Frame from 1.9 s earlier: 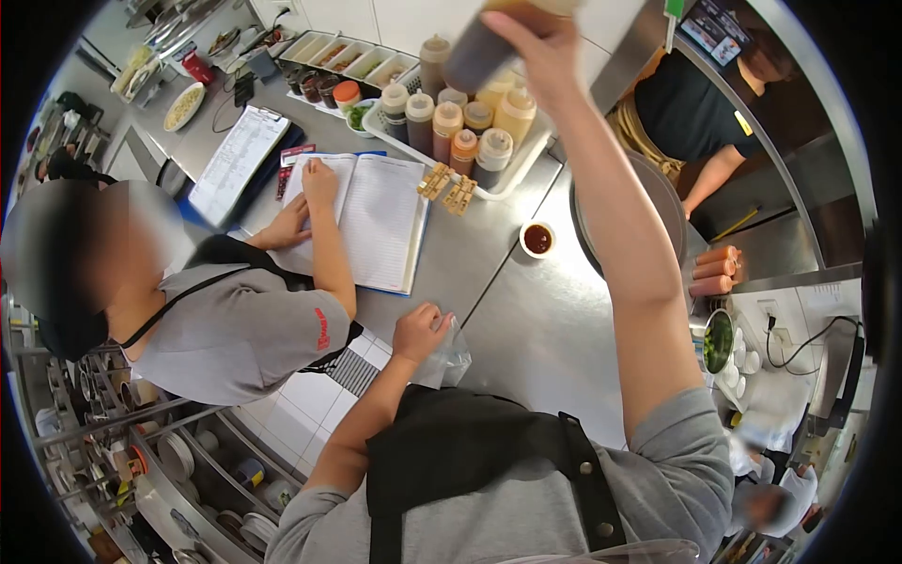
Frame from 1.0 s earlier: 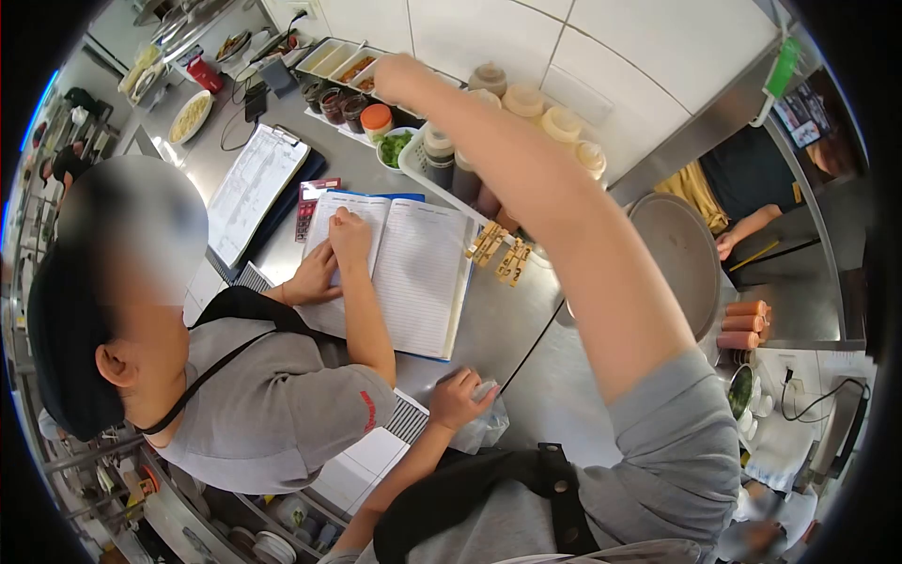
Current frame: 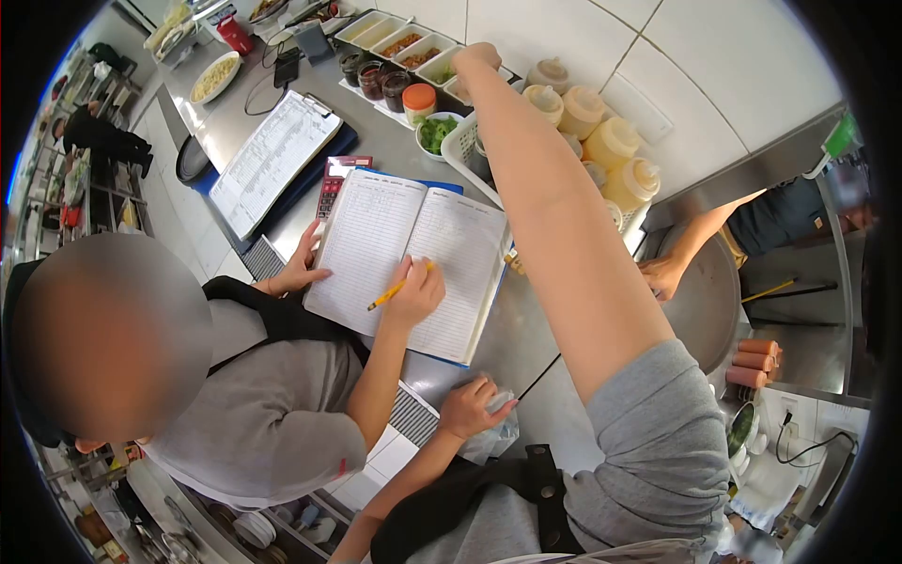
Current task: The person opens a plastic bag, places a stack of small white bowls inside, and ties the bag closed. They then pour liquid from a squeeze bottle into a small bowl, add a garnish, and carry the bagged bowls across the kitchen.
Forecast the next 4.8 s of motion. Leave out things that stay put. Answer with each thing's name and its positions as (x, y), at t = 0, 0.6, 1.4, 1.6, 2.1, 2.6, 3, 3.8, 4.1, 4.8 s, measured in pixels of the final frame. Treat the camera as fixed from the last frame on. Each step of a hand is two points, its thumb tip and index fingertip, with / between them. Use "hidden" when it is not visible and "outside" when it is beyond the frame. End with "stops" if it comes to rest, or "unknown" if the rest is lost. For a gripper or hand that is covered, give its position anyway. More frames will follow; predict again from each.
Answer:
small metal spoon: hidden (509, 23) (640, 350) (639, 346) (528, 53) hidden hidden hidden hidden hidden
clear plastic bag: (490, 436) (499, 440) (500, 443) (500, 441) (497, 441) (494, 438) (496, 432) (657, 518) (690, 539) outside
blue cleaning cloth: hidden hidden (688, 535) (688, 535) (688, 535) (688, 535) (688, 535) (688, 535) (693, 520) (704, 554)
left hand: (513, 401)/(491, 398) (510, 401)/(492, 399) (518, 404)/(498, 403) (516, 404)/(497, 404) (515, 402)/(494, 400) (514, 402)/(493, 399) (497, 391)/(487, 397) (701, 487)/(684, 492) (731, 510)/(716, 516) (735, 549)/(730, 552)
right hand: (461, 60)/(462, 63) (533, 34)/(534, 37) (643, 376)/(644, 367) (646, 373)/(647, 364) (575, 104)/(567, 91) (433, 67)/(428, 74) (490, 386)/(485, 383) (691, 539)/(692, 545) (687, 528)/(695, 529) (705, 561)/(709, 555)

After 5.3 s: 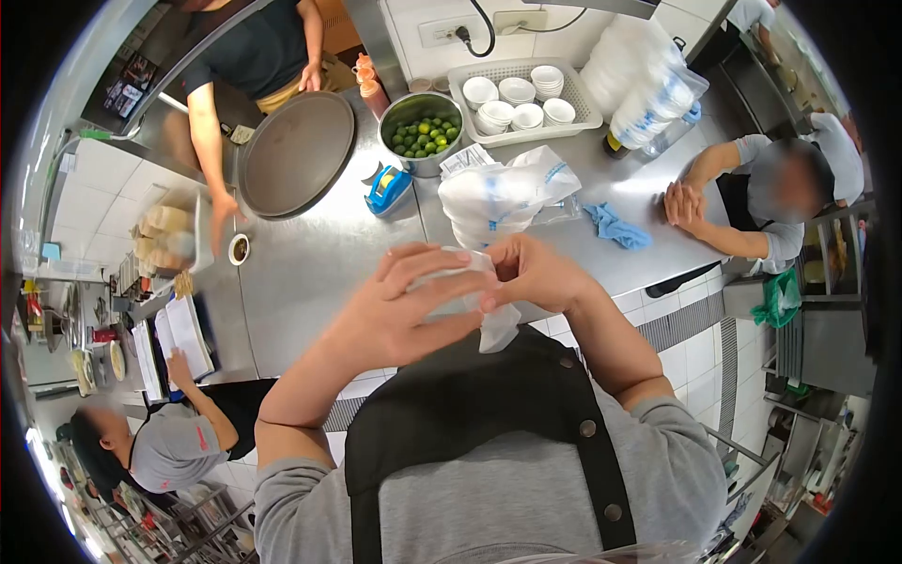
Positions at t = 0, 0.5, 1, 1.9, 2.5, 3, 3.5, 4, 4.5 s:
clear plastic bag: (486, 303) (527, 299) (572, 278) (486, 245) (506, 240) (479, 243) (508, 236) (502, 195) (504, 204)
left hand: (459, 318)/(479, 313) (502, 346)/(508, 340) (559, 217)/(555, 212) (449, 170)/(454, 177) (443, 178)/(444, 179) (441, 192)/(431, 184) (457, 183)/(466, 186) (470, 172)/(477, 168) (471, 177)/(467, 188)
right hand: (479, 309)/(482, 293) (525, 281)/(519, 264) (593, 229)/(599, 222) (517, 175)/(512, 177) (536, 182)/(522, 173) (534, 182)/(519, 172) (544, 184)/(532, 179) (533, 184)/(523, 170) (521, 192)/(512, 183)

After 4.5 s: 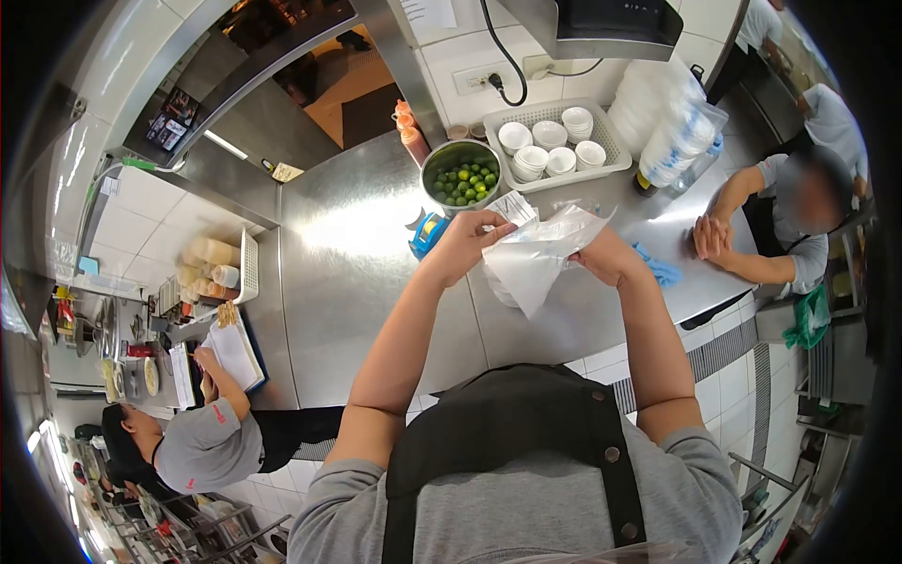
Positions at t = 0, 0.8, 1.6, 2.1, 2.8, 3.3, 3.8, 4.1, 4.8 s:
clear plastic bag: (541, 254) (523, 247) (531, 255) (546, 234) (530, 233) (534, 234) (523, 230) (522, 232) (541, 227)
stack of small white bowls in a printed sleeve: (521, 268) (521, 270) (517, 279) (519, 264) (516, 258) (512, 263) (509, 259) (504, 258) (515, 246)
left hand: (511, 230)/(507, 239) (513, 219)/(516, 226) (495, 281)/(481, 244) (492, 263)/(476, 236) (492, 269)/(482, 242) (488, 252)/(479, 244) (474, 248)/(475, 241) (471, 250)/(472, 245) (525, 251)/(501, 212)
right hand: (557, 242)/(549, 234) (558, 253)/(555, 231) (540, 268)/(546, 219) (551, 276)/(556, 240) (513, 279)/(527, 239) (536, 272)/(564, 230) (521, 275)/(543, 233) (530, 276)/(557, 227) (542, 278)/(565, 252)

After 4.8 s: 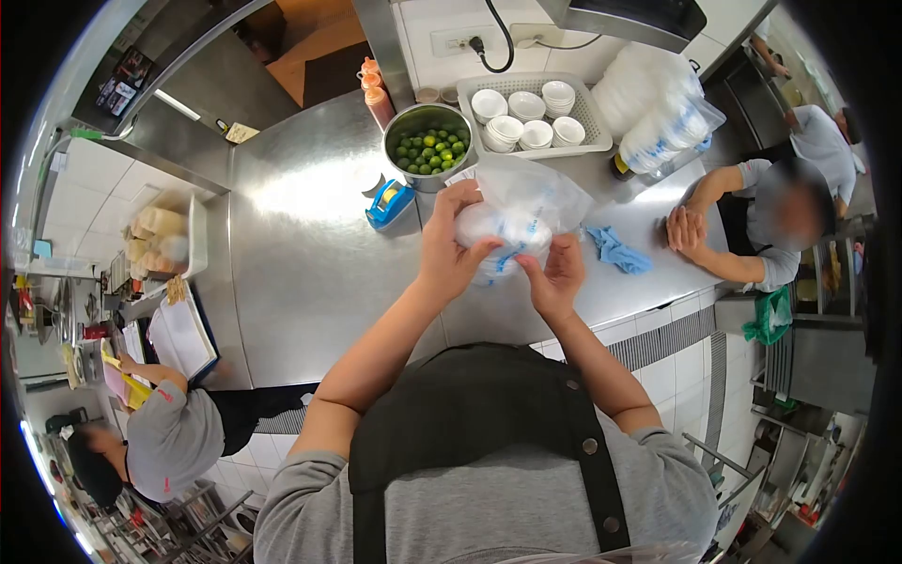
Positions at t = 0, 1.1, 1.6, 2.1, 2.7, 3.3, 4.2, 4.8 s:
clear plastic bag: (519, 209) (510, 227) (515, 232) (513, 228) (530, 233) (518, 232) (526, 225) (507, 237)
stack of small white bowls in a printed sleeve: (499, 237) (504, 241) (510, 246) (506, 243) (519, 246) (510, 246) (516, 252) (500, 247)
left hand: (504, 238)/(477, 189) (462, 235)/(463, 229) (472, 242)/(470, 235) (510, 257)/(478, 194) (497, 235)/(501, 206) (469, 224)/(487, 204) (513, 197)/(513, 206) (520, 252)/(493, 210)
right hand: (514, 262)/(541, 236) (510, 250)/(542, 192) (515, 262)/(536, 204) (532, 243)/(546, 207) (535, 254)/(544, 212) (512, 249)/(529, 205) (519, 244)/(535, 236) (511, 282)/(527, 221)

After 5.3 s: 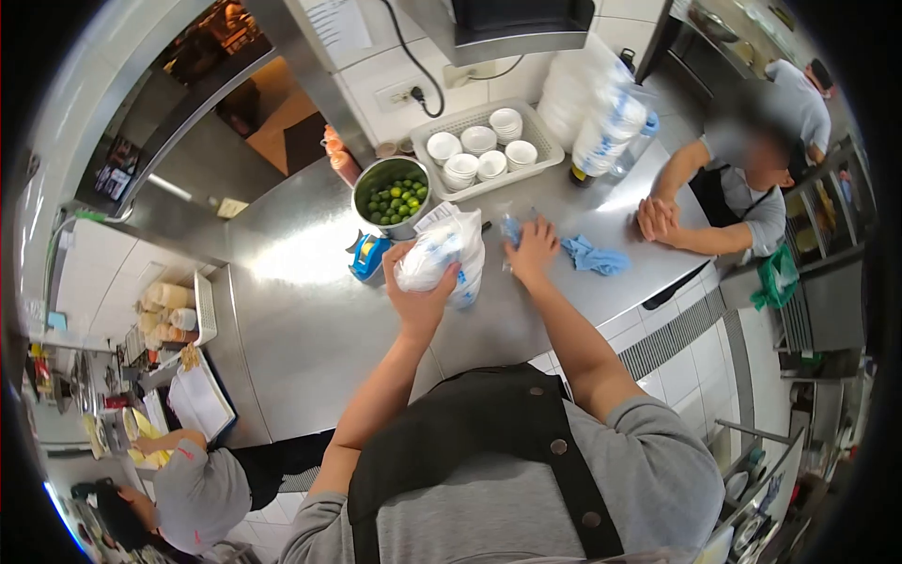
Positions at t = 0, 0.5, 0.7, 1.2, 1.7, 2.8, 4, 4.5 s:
empty clear wrapper with blue print: (516, 227) (583, 245) (593, 288) (538, 428) (567, 474) (756, 313) (761, 287) hidden
left hand: (455, 266)/(412, 246) (468, 270)/(414, 248) (471, 292)/(421, 269) (526, 433)/(541, 434) (559, 449)/(571, 441) (655, 289)/(654, 281) (723, 295)/(719, 297) (712, 342)/(707, 347)
right hand: (509, 243)/(529, 222) (595, 241)/(602, 228) (588, 284)/(597, 276) (535, 428)/(536, 422) (573, 477)/(562, 452) (751, 315)/(748, 317) (757, 289)/(758, 291) (779, 249)/(772, 249)

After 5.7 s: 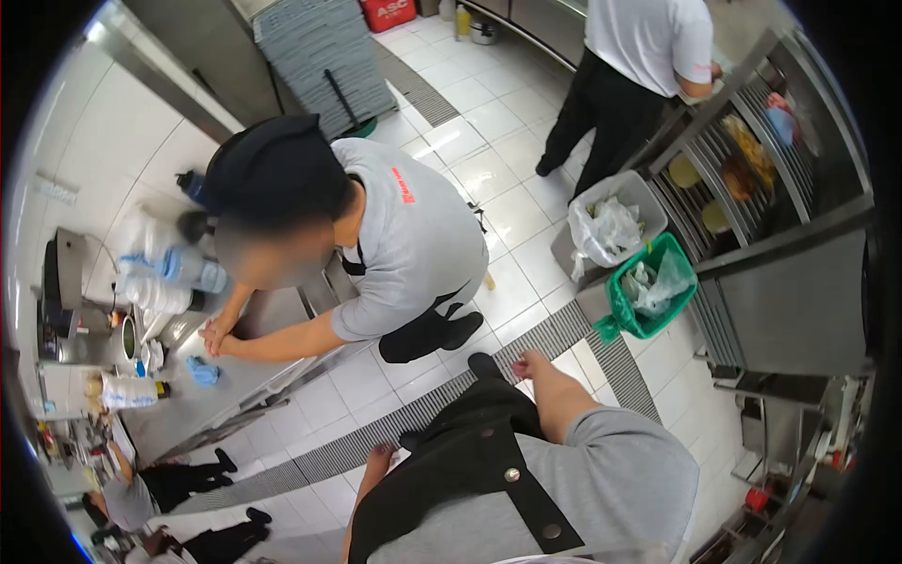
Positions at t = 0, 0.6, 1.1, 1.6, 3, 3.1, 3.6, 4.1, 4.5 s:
clear plastic bag: (121, 392) (121, 392) (121, 392) (121, 392) (126, 403) (127, 404) (125, 401) (131, 409) (142, 481)
stack of small white bowls in a printed sleeve: (131, 392) (131, 392) (131, 392) (131, 392) (135, 403) (135, 404) (133, 401) (140, 410) (152, 480)
blue cleaning cloth: (202, 371) (202, 371) (202, 371) (193, 375) (173, 339) stops
left hand: (391, 448)/(388, 449) (419, 519)/(420, 518) (406, 527)/(410, 527) (312, 519)/(316, 519) (162, 396)/(156, 394) (162, 397)/(157, 396) (161, 396)/(156, 395) (170, 413)/(158, 414) (180, 470)/(174, 469)
right hand: (520, 351)/(516, 354) (492, 328)/(491, 327) (337, 417)/(336, 416) (203, 384)/(196, 379) (184, 398)/(178, 381) (182, 391)/(178, 374) (215, 284)/(236, 272) (172, 435)/(158, 422) (175, 473)/(163, 462)

